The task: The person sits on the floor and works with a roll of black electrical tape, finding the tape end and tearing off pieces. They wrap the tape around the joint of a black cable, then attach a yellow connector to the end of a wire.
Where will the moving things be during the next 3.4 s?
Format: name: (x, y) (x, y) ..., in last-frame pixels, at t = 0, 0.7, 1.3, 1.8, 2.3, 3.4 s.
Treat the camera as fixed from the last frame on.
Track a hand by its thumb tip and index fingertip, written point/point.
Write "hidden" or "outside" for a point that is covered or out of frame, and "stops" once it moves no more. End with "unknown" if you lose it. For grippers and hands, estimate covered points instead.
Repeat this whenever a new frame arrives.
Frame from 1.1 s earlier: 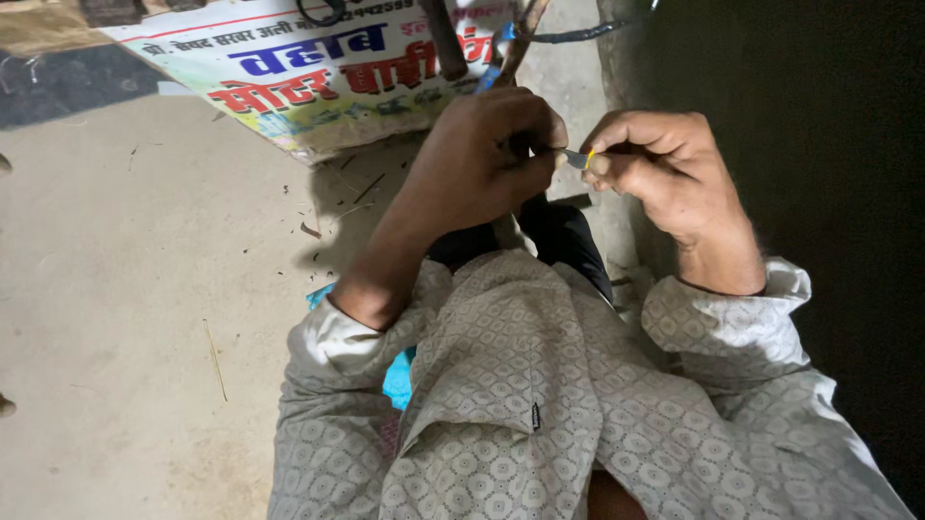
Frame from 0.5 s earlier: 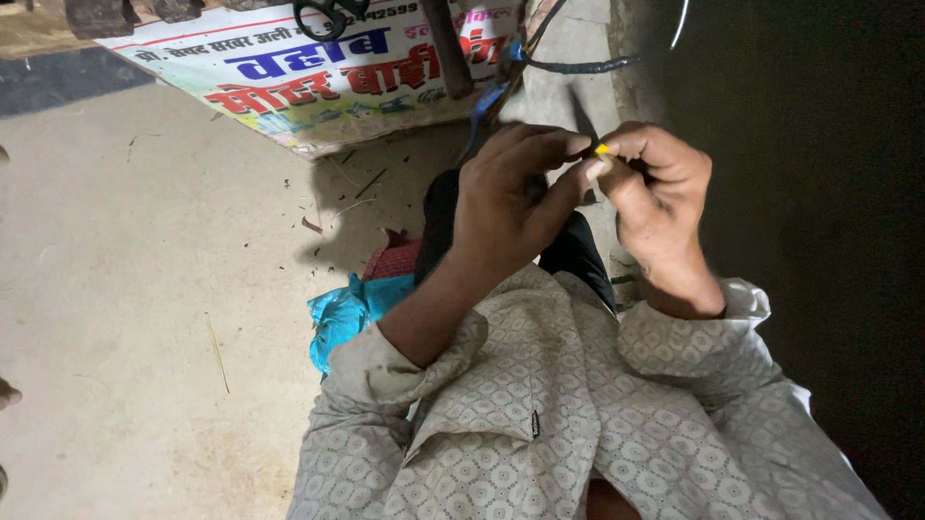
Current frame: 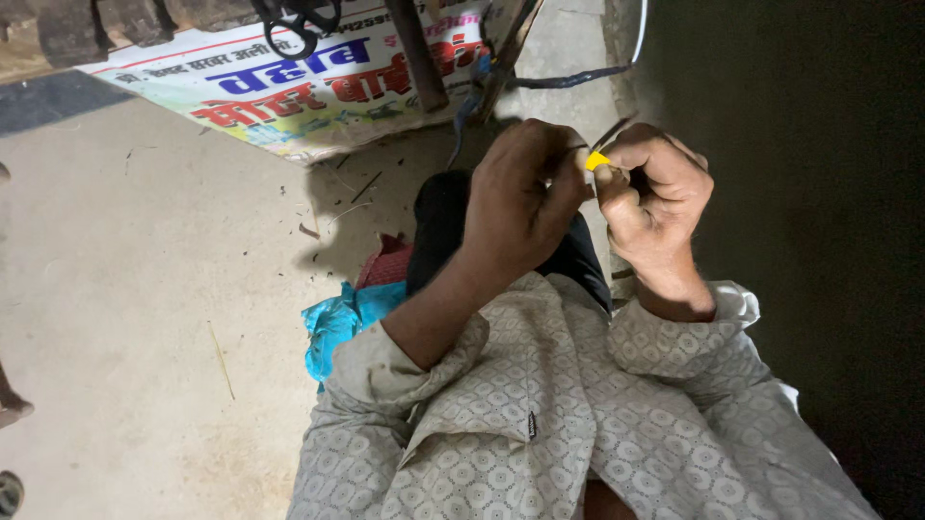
strip of black electrical tape: (608, 137) (557, 193) (573, 142) (607, 17) (548, 34) outside
small yellow piece: (596, 160) (524, 234) (434, 280) hidden hidden hidden
black cable with taped wire joints: (552, 82) (552, 82) (552, 82) (539, 62) (534, 125) (568, 76)
left hand: (577, 159)/(573, 145) (486, 171)/(473, 150) (505, 108)/(510, 108) (508, 38)/(495, 5) (524, 120)/(470, 33) (582, 109)/(460, 1)
right hand: (612, 171)/(611, 171) (559, 204)/(556, 191) (582, 142)/(579, 139) (623, 24)/(612, 55) (549, 35)/(546, 60) outside/(750, 21)

